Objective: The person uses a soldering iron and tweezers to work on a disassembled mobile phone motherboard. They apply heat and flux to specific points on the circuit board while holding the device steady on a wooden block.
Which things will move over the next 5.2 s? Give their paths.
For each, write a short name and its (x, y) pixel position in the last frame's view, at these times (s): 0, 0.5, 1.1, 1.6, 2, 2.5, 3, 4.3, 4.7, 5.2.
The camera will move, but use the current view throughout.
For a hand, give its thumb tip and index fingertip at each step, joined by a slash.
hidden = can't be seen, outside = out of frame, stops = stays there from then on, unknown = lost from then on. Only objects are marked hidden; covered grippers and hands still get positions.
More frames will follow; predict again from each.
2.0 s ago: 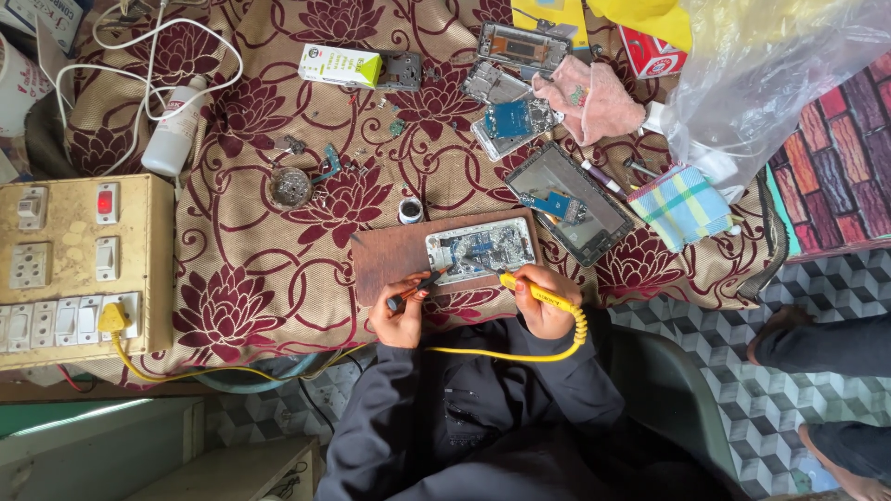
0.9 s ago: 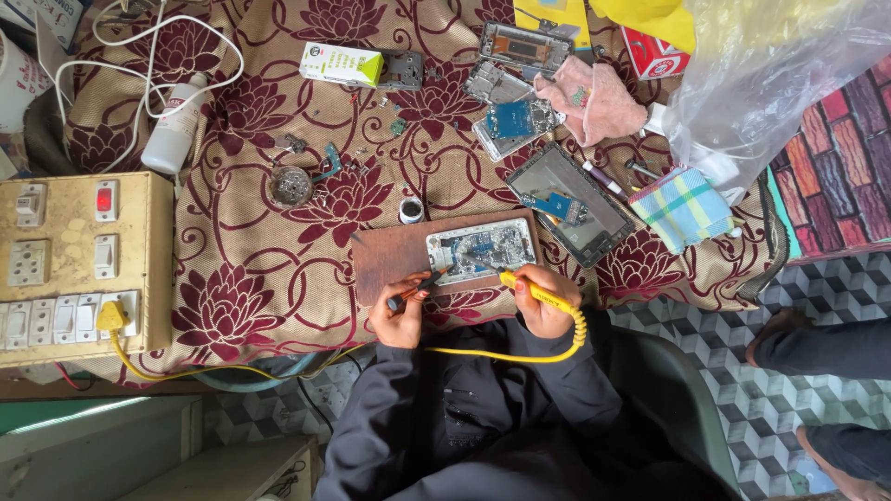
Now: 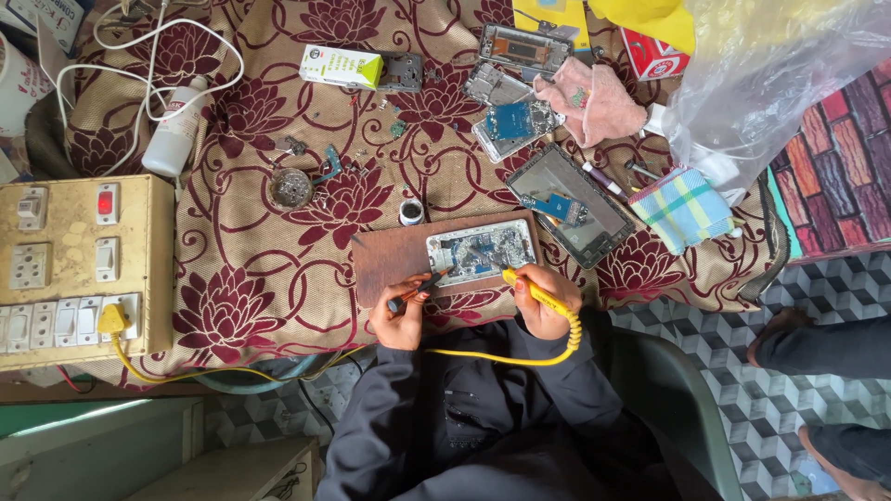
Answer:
yellow soldering iron: (536, 291) (531, 291) (541, 280) (549, 243) (548, 253) (548, 260) stops
right hand: (516, 276)/(522, 268) (510, 279)/(516, 269) (525, 266)/(527, 262) (535, 236)/(532, 234) (526, 258)/(530, 245) (530, 262)/(530, 248) stops

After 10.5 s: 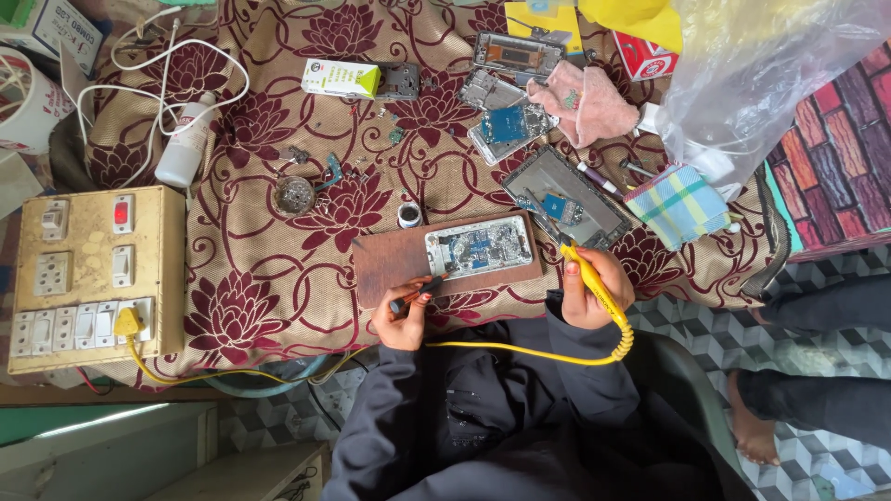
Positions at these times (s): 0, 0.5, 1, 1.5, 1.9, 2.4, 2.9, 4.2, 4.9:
yellow soldering iron: (586, 273) (583, 274) (583, 275) (581, 274) (581, 273) (588, 277) (589, 277) (592, 277) (609, 281)
thin dark-handled hand tool: (419, 291) (426, 295) (425, 295) (424, 289) (423, 288) (396, 271) stops
left hand: (425, 294)/(416, 290) (432, 297)/(427, 298) (430, 295)/(422, 296) (426, 292)/(416, 295) (425, 290)/(414, 294) (401, 296)/(405, 283) (431, 292)/(423, 272) (491, 278)/(485, 212) (486, 253)/(498, 240)
right hand: (573, 258)/(585, 247) (568, 259)/(581, 249) (569, 259)/(582, 252) (569, 260)/(580, 251) (568, 259)/(579, 250) (578, 265)/(589, 252) (580, 267)/(592, 254) (581, 265)/(592, 253) (600, 271)/(614, 259)

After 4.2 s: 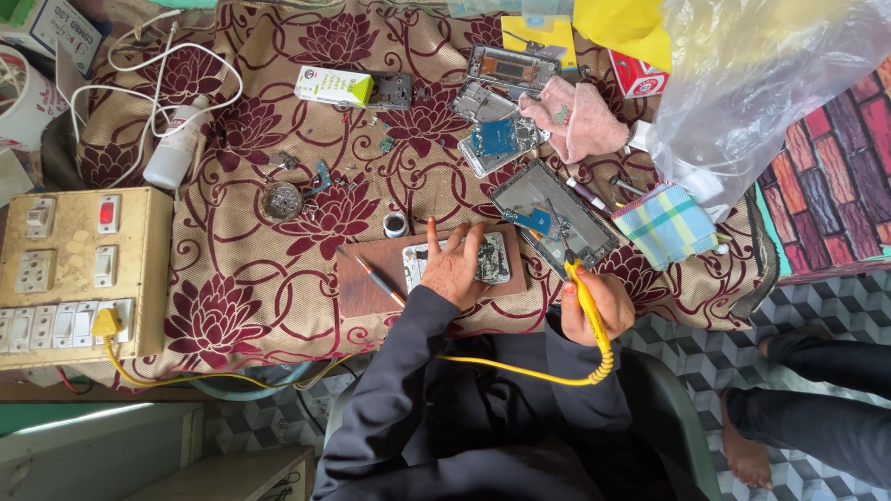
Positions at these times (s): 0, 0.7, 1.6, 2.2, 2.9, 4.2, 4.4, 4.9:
yellow soldering iron: (582, 291) (599, 296) (611, 300) (619, 305) (613, 303) (550, 311) (550, 319) (549, 323)
blue and silver motherboard: (484, 259) (485, 258) (486, 157) (492, 140) stops
small blue circuit board: (539, 221) (539, 221) (539, 221) (544, 221) (500, 220) (451, 266) stops
left hand: (484, 287)/(480, 222) (480, 262)/(493, 250) (463, 140)/(457, 141) (518, 223)/(510, 200) (460, 224)/(465, 217) (440, 292)/(419, 229) (376, 274)/(365, 256) (361, 298)/(357, 286)
right hand: (571, 278)/(583, 267) (590, 285)/(604, 274) (602, 289)/(617, 279) (606, 292)/(620, 281) (605, 292)/(618, 282) (540, 299)/(546, 288) (541, 307)/(546, 298) (537, 312)/(542, 302)

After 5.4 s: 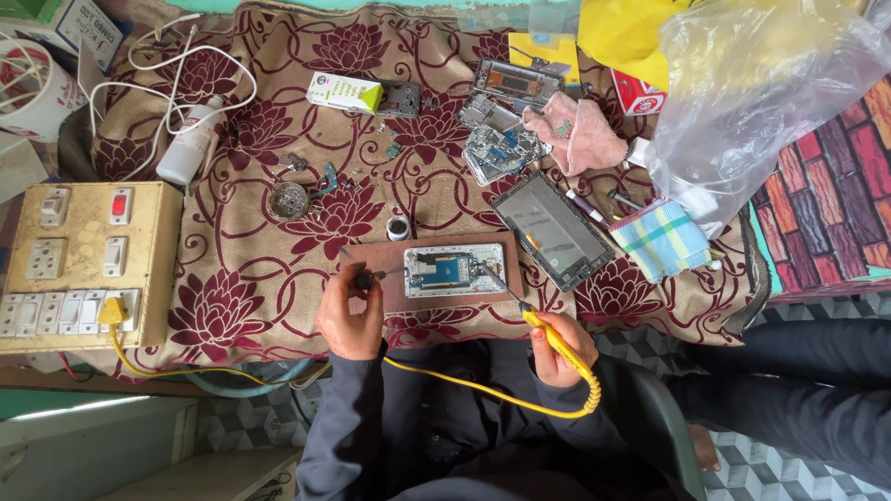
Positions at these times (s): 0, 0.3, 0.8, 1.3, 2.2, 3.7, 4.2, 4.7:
yellow soldering iron: (548, 333) (548, 333) (546, 335) (540, 322) (528, 315) (509, 318) stops
thin dark-handled hand tool: (366, 280) (371, 273) (392, 279) (405, 284) (402, 285) (404, 288) (411, 290) (412, 290)
left hand: (374, 278)/(359, 263) (384, 270)/(371, 256) (401, 282)/(400, 270) (415, 287)/(414, 277) (413, 286)/(414, 274) (415, 288)/(416, 276) (424, 292)/(423, 280) (426, 291)/(425, 280)
right hand: (536, 322)/(543, 312) (535, 321)/(542, 311) (535, 322)/(542, 311) (528, 311)/(534, 300) (515, 305)/(520, 293) (501, 319)/(504, 309) (504, 313)/(509, 299) (503, 311)/(508, 295)

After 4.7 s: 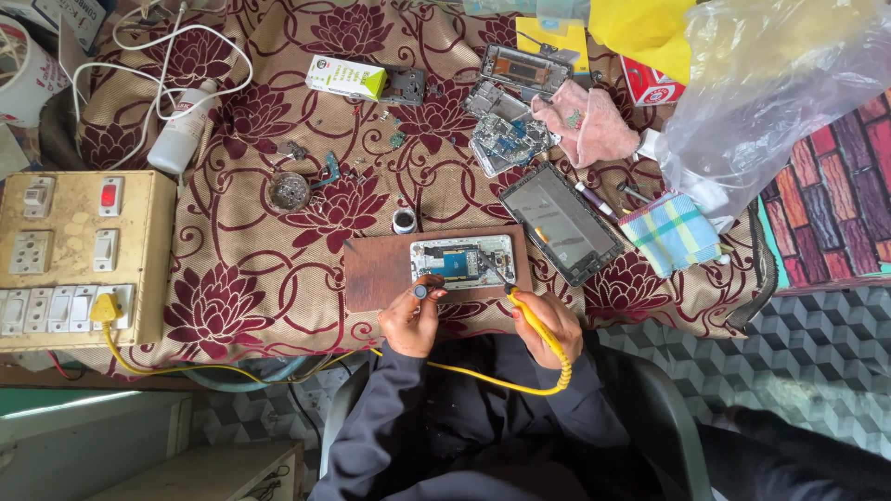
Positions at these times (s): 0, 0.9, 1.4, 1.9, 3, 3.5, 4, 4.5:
left hand: (434, 287)/(433, 275) (434, 288)/(433, 274) (434, 287)/(433, 275) (434, 288)/(433, 274) (423, 286)/(398, 278) (419, 292)/(400, 287) (423, 290)/(426, 283) (427, 288)/(431, 280)

